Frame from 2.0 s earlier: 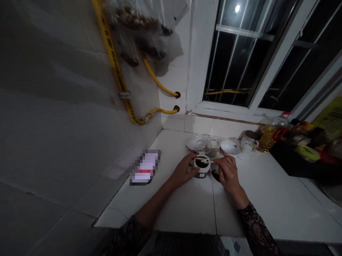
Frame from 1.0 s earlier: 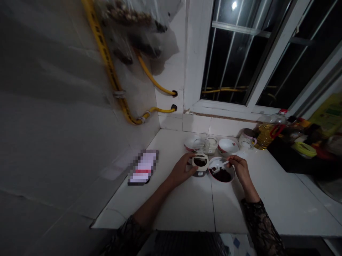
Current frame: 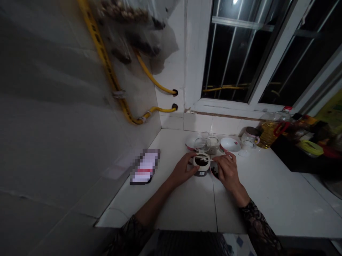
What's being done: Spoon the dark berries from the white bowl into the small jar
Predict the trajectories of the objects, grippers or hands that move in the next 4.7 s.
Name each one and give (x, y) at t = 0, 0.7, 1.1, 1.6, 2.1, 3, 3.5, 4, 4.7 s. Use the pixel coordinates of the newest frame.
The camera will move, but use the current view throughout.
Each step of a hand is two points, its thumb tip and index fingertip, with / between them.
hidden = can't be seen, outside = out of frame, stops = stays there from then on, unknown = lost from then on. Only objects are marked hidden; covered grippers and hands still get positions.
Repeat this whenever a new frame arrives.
small white plastic spoon: (210, 161) (221, 167) (222, 166) (225, 164) (224, 160) (227, 164) (221, 167) (225, 164) (227, 162)
right hand: (219, 163)/(212, 162) (224, 161)/(221, 163) (228, 159)/(226, 161) (231, 159)/(229, 159) (232, 155)/(231, 155) (233, 160)/(229, 161) (225, 161)/(222, 164) (231, 157)/(230, 159) (232, 157)/(231, 158)

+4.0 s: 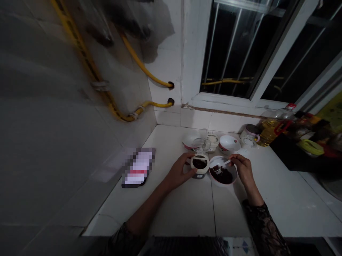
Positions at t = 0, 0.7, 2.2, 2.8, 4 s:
small white plastic spoon: (224, 164) (227, 162) (219, 159) (224, 164) (221, 158)

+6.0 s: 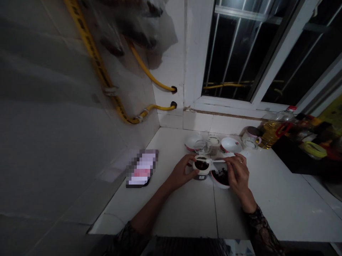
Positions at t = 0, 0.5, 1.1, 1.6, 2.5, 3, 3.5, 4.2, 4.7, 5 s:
small white plastic spoon: (218, 161) (222, 169) (227, 165) (219, 158) (221, 169) (226, 166) (227, 165) (221, 162) (221, 169) (225, 166)
right hand: (228, 163)/(222, 161) (226, 164)/(222, 165) (233, 160)/(231, 161) (230, 156)/(225, 156) (225, 163)/(221, 165) (232, 160)/(230, 161) (234, 159)/(232, 160) (233, 162)/(226, 161) (226, 163)/(221, 164) (231, 160)/(228, 161)

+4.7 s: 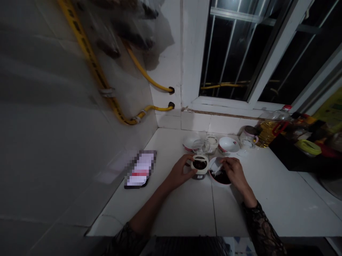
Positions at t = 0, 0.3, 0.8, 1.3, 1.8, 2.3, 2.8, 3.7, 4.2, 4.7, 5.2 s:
small white plastic spoon: (219, 169) (223, 165) (225, 164) (219, 157) (208, 162) (223, 161) (221, 170) (226, 163) (213, 163) (227, 168) (221, 170)
right hand: (224, 162)/(219, 164) (229, 159)/(226, 160) (231, 158)/(229, 159) (229, 155)/(225, 155) (216, 165)/(205, 162) (233, 158)/(228, 158) (224, 163)/(221, 167) (232, 158)/(231, 159) (224, 164)/(217, 163) (232, 163)/(227, 164) (226, 163)/(222, 166)

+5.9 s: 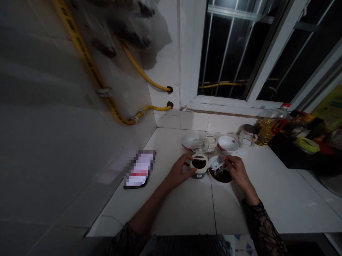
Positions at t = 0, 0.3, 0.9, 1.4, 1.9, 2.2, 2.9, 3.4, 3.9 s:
small white plastic spoon: (221, 165) (221, 165) (225, 163) (208, 162) (221, 165) (220, 165) (224, 162) (210, 161) (225, 161)
right hand: (225, 160)/(221, 162) (226, 160)/(224, 161) (230, 157)/(228, 159) (216, 162)/(210, 162) (228, 161)/(223, 161) (225, 160)/(222, 161) (230, 157)/(229, 158) (218, 162)/(212, 161) (232, 158)/(227, 157)

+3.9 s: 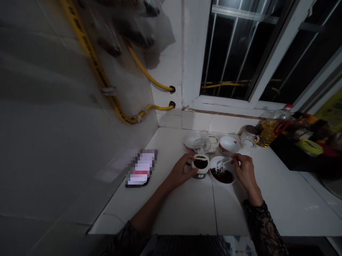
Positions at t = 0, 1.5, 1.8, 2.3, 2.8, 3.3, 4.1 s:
small white plastic spoon: (227, 162) (221, 157) (214, 162) (223, 168) (225, 165) (224, 166) (225, 159)
right hand: (234, 158)/(229, 158) (232, 154)/(229, 154) (225, 163)/(218, 162) (228, 162)/(223, 163) (232, 159)/(228, 160) (232, 158)/(230, 160) (235, 156)/(230, 156)

